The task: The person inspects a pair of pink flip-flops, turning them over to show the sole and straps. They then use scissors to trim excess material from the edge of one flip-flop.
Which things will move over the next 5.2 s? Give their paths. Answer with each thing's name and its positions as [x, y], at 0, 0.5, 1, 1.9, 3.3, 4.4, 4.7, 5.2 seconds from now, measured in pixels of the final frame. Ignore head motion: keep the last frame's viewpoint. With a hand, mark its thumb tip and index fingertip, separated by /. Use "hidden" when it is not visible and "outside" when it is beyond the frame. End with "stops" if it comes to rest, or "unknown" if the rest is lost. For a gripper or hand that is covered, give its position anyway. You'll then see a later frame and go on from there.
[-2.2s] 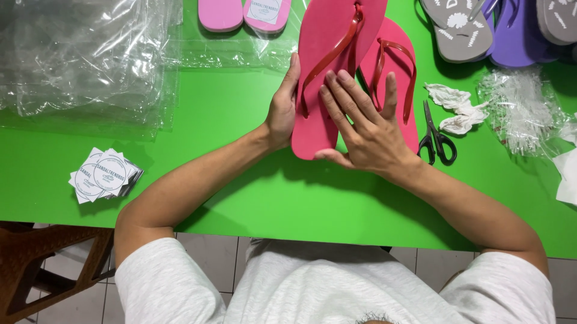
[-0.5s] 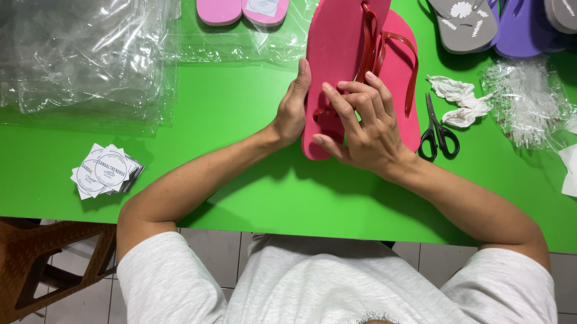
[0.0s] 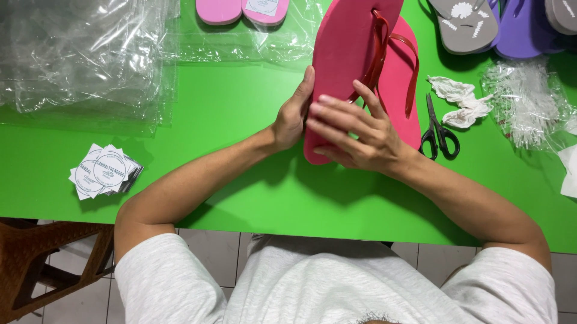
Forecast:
pink flip-flop with red straps: [346, 70] [340, 68] [345, 55] [339, 69] [344, 72] [348, 68] [343, 65] [358, 85]
left hand: [310, 69]/[357, 80] [308, 62]/[355, 73] [331, 96]/[338, 52] [340, 94]/[324, 34] [296, 48]/outside [325, 74]/[336, 55] [327, 76]/[329, 55] [335, 98]/[341, 75]
right hand: [313, 149]/[308, 124] [321, 152]/[301, 144] [331, 139]/[333, 100] [332, 149]/[331, 135] [326, 133]/[330, 137] [354, 120]/[338, 99] [373, 98]/[389, 24] [418, 39]/[426, 17]

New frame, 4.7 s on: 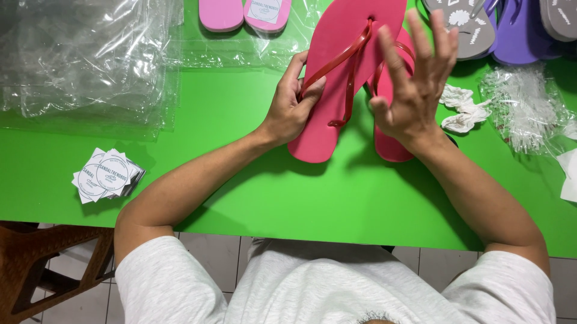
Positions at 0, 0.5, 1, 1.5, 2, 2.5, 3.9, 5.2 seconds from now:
pink flip-flop with red straps: [341, 68] [355, 88] [351, 94] [351, 101] [352, 100] [341, 81] [318, 57] [317, 58]
left hand: [325, 80]/[327, 59] [333, 101]/[339, 78] [333, 104]/[342, 80] [333, 108]/[346, 84] [332, 107]/[345, 83] [329, 86]/[334, 66] [295, 60]/[284, 29] [311, 66]/[310, 64]
right hand: [370, 100]/[385, 28] [413, 44]/[421, 22] [389, 70]/[414, 22] [427, 36]/[417, 39] [392, 58]/[406, 30] [358, 83]/[379, 34] [310, 148]/[303, 150] [422, 63]/[434, 38]

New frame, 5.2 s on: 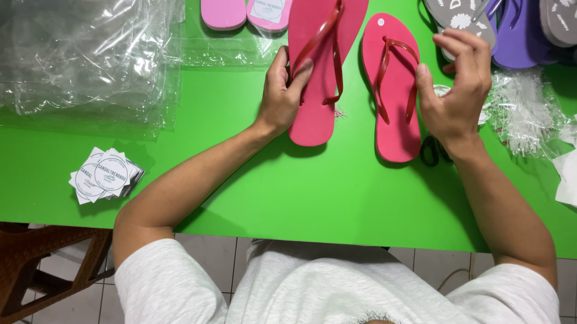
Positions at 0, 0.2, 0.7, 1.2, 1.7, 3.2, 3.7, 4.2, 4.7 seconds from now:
pink flip-flop with red straps: [319, 56] [323, 64] [311, 72] [309, 73] [307, 76] [311, 74] [313, 72] [313, 71] [307, 66]
pink flip-flop with size sticker: [393, 87] [393, 87] [393, 87] [393, 87] [404, 68] stops
black-handled scissors: [432, 146] [432, 146] [432, 146] [432, 146] [432, 146] [432, 146] [456, 125] [465, 132] [483, 92]
left hand: [313, 64]/[312, 62] [315, 86]/[303, 50] [307, 78]/[299, 57] [293, 79]/[298, 47] [313, 95]/[303, 54] [310, 94]/[311, 49] [311, 92]/[310, 47] [310, 91]/[311, 47] [302, 85]/[306, 42]
right hand: [424, 63]/[436, 38] [412, 94]/[429, 69] [430, 128]/[446, 119] [374, 166]/[372, 116] [369, 148]/[374, 108] [441, 139]/[445, 130] [431, 150]/[446, 130] [436, 153]/[439, 129] [454, 112]/[455, 82]

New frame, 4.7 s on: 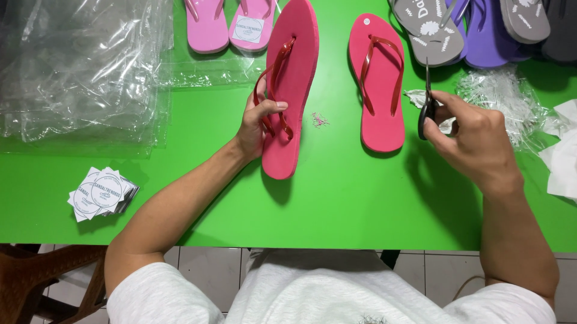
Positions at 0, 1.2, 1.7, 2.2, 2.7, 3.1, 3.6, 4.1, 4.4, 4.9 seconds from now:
pink flip-flop with red straps: [288, 88] [289, 84] [310, 73] [298, 70] [286, 71] [283, 70] [284, 73] [290, 72] [286, 71] [291, 70]
black-handled scissors: [428, 104] [360, 158] [346, 138] [345, 142] [334, 150] stops
left hand: [284, 106]/[285, 66] [276, 91]/[286, 71] [321, 108]/[307, 62] [323, 124]/[320, 95] [315, 124]/[310, 96] [314, 126]/[308, 101] [312, 127]/[310, 106] [319, 131]/[309, 90] [318, 134]/[313, 104] [317, 126]/[310, 80]
right hand: [430, 121]/[428, 93] [345, 173]/[358, 147] [327, 145]/[347, 126] [324, 148]/[340, 125] [322, 162]/[334, 143] [324, 163]/[333, 145] [322, 170]/[336, 151] [322, 161]/[338, 144] stops

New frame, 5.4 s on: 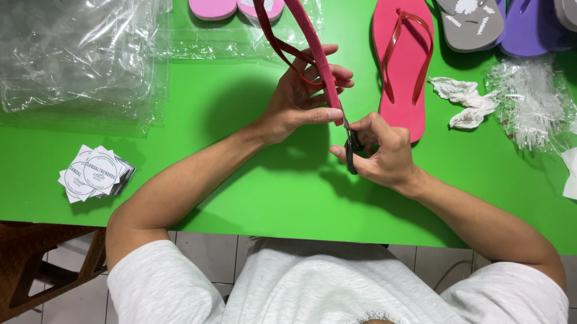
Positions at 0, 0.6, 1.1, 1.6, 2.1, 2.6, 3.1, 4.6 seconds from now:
pink flip-flop with red straps: [316, 45] [313, 46] [314, 47] [317, 47] [320, 49] [324, 50] [328, 53] [333, 59]
left hand: [338, 117]/[335, 51] [340, 118]/[334, 48] [342, 119]/[335, 49] [343, 120]/[337, 50] [344, 124]/[337, 52] [344, 124]/[337, 52] [347, 128]/[342, 57] [349, 137]/[348, 65]
right hand: [333, 150]/[353, 131] [335, 151]/[354, 133] [337, 146]/[357, 131] [337, 144]/[359, 130] [338, 143]/[359, 130] [338, 143]/[362, 129] [338, 141]/[362, 128] [344, 132]/[361, 124]

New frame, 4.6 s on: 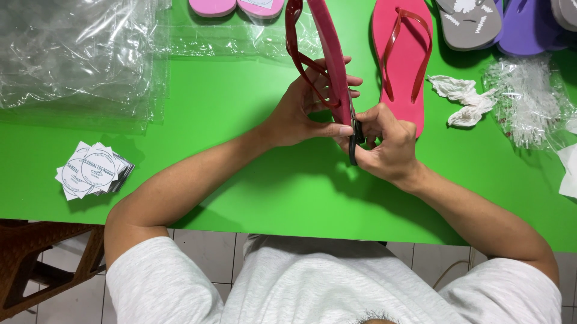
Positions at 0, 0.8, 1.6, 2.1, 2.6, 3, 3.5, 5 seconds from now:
pink flip-flop with red straps: [334, 57] [318, 55] [326, 64] [324, 63] [325, 64] [327, 65] [332, 68] [319, 81]
black-handled scissors: [354, 126] [354, 129] [353, 142] [355, 136] [355, 135] [356, 136] [357, 141] [354, 146]
left hand: [350, 135]/[349, 62] [329, 98]/[332, 62] [327, 85]/[331, 39] [326, 90]/[321, 46] [331, 91]/[316, 43] [336, 96]/[322, 44] [338, 104]/[328, 44] [330, 106]/[337, 76]
right hand: [344, 130]/[361, 122] [347, 135]/[363, 126] [333, 157]/[356, 129] [335, 155]/[363, 132] [335, 153]/[363, 138] [336, 152]/[365, 136] [335, 156]/[364, 136] [344, 152]/[356, 133]

